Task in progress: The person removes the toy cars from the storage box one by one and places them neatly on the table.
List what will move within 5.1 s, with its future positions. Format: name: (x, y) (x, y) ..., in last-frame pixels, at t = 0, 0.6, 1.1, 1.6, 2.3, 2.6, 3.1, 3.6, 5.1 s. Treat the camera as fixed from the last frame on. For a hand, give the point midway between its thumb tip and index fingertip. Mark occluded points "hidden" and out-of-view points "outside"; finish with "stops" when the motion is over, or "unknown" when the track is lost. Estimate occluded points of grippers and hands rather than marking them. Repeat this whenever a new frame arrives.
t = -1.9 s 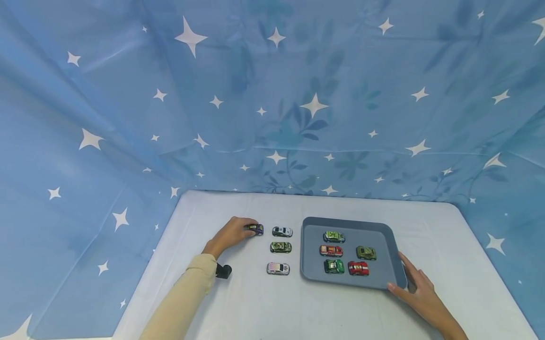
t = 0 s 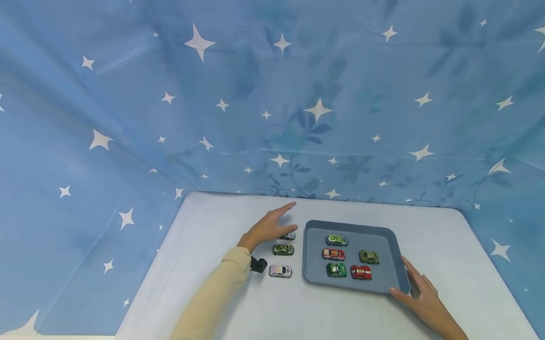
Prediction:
olive green toy car: (369, 257) (369, 257) (369, 257) (369, 257) (369, 257) (370, 259) (371, 259) (371, 260) (308, 227)
left hand: (301, 215) (333, 218) (359, 229) (378, 242) (382, 255) (379, 257) (377, 260) (378, 262) (314, 229)

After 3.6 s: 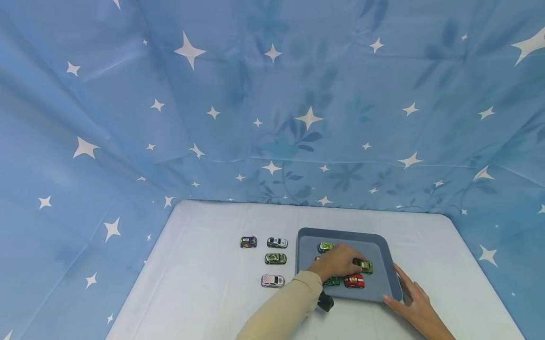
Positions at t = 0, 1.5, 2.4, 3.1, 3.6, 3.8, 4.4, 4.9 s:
olive green toy car: (364, 266) (301, 234) (256, 239) (243, 254) stops
left hand: (370, 268) (307, 236) (260, 241) (246, 255) (248, 258) (247, 258) (246, 247) (263, 234)

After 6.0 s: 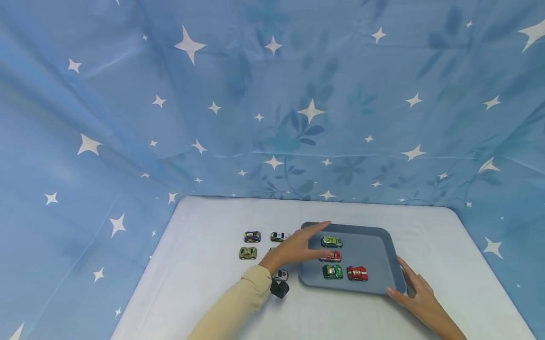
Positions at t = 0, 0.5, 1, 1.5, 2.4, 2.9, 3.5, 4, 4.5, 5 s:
red toy car with white stripes: (357, 273) (357, 273) (357, 273) (358, 273) (360, 276) (360, 275) (361, 271) (354, 268) (335, 260) (323, 256)
left hand: (335, 238) (358, 250) (369, 263) (371, 272) (370, 279) (369, 278) (370, 274) (363, 270) (345, 263) (332, 258)

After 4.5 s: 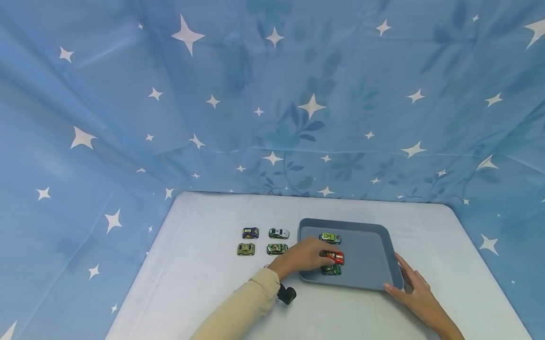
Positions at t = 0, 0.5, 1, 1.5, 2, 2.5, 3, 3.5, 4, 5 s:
red toy car with white stripes: (334, 257) (321, 253) (304, 250) (287, 252) (276, 254) (261, 257) (250, 261) (245, 264) stops
left hand: (344, 260) (331, 255) (312, 252) (295, 253) (283, 255) (267, 259) (256, 262) (252, 266) stops

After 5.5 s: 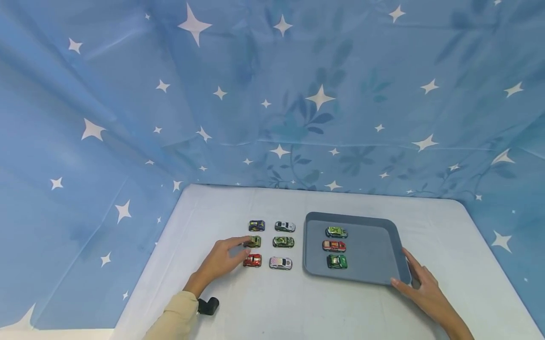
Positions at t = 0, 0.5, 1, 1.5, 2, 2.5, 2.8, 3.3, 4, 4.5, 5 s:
left hand: (255, 246) (269, 228) (299, 221) (329, 219) (349, 223) (355, 226) (356, 227) (353, 228) (346, 231) stops

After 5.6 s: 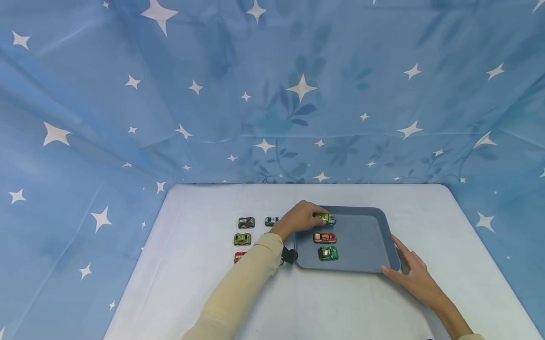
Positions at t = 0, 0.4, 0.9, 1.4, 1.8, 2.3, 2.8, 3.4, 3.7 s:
lime green toy car: (325, 218) (324, 217) (314, 212) (299, 209) (286, 208) (275, 207) (263, 208) (250, 209) (243, 212)
left hand: (333, 220) (331, 219) (321, 214) (305, 210) (293, 209) (281, 208) (269, 208) (256, 210) (248, 211)

